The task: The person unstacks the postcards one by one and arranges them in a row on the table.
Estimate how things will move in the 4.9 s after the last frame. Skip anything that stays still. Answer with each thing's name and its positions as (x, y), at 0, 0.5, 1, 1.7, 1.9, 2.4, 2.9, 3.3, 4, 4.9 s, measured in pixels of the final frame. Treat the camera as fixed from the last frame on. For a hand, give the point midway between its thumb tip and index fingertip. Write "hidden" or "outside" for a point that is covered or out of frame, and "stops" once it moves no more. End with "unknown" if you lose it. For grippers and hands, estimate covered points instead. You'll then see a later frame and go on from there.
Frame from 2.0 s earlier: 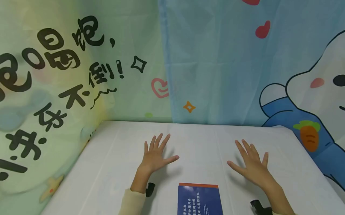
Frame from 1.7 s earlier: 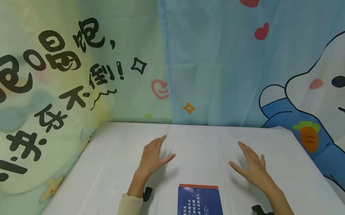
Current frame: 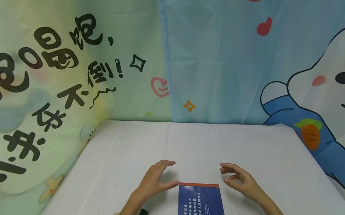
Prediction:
blue postcard with small white text: (201, 202) (201, 202) (201, 202) (201, 201) (201, 200) (202, 199) (201, 196) (202, 195) (204, 188) (203, 183)
left hand: (184, 170) (189, 180) (189, 192) (189, 193) (190, 193) (190, 193) (190, 191) (191, 189) (191, 182) (190, 178)
right hand: (227, 169) (225, 176) (224, 180) (223, 186) (224, 186) (224, 184) (225, 181) (225, 178) (228, 173) (228, 170)

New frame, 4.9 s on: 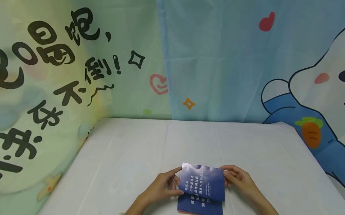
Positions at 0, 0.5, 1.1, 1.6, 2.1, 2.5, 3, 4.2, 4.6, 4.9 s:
blue postcard with small white text: (202, 182) (202, 178) (193, 167) (189, 163) (184, 160) (180, 156) (175, 152) (163, 146) (159, 145) (156, 145)
left hand: (189, 177) (189, 173) (181, 166) (177, 161) (172, 157) (170, 155) (165, 150) (155, 147) (152, 147) (148, 146)
right hand: (228, 169) (227, 165) (218, 156) (215, 152) (210, 148) (206, 147) (200, 144) (187, 137) (183, 135) (179, 136)

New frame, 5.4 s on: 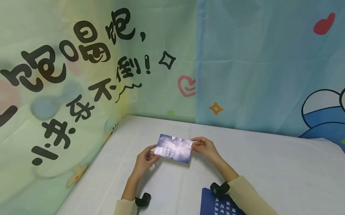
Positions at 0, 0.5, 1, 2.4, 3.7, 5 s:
blue postcard with small white text: (174, 148) (171, 148) (167, 149) (165, 150) (167, 151) (168, 151)
left hand: (166, 149) (163, 149) (161, 150) (159, 153) (162, 151) (173, 154)
right hand: (198, 142) (195, 142) (191, 143) (189, 144) (193, 144) (210, 151)

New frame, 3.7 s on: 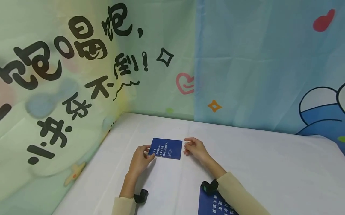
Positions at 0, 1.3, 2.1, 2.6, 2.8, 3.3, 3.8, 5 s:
left hand: (161, 149) (171, 152) (180, 157) (187, 162) (190, 164) (198, 172) (208, 187) (210, 200)
right hand: (192, 141) (208, 148) (228, 159) (239, 168) (243, 170) (247, 182) (247, 189) (247, 197)

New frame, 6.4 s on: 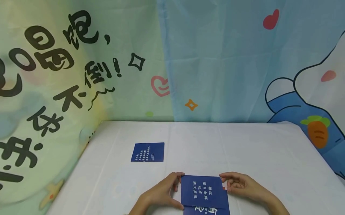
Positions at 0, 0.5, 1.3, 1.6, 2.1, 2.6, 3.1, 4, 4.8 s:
blue postcard with four short white text lines: (203, 192) (204, 191) (205, 189) (205, 189) (204, 184) (198, 172) (196, 165) (189, 153) (182, 151)
left hand: (191, 187) (191, 184) (192, 183) (192, 182) (191, 179) (186, 171) (184, 166) (178, 155) (172, 154)
right hand: (229, 179) (230, 179) (230, 179) (230, 179) (230, 173) (222, 161) (219, 154) (212, 143) (203, 140)

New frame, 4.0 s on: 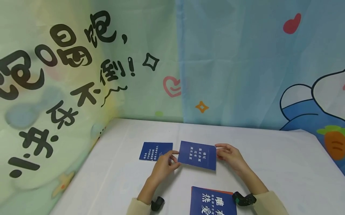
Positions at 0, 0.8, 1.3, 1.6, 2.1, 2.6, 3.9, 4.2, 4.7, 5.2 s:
blue postcard with four short white text lines: (197, 155) (190, 153) stops
right hand: (222, 146) (212, 143) (211, 143) (210, 144) (211, 144) (210, 145) (217, 149) (218, 151) (223, 157) (231, 164)

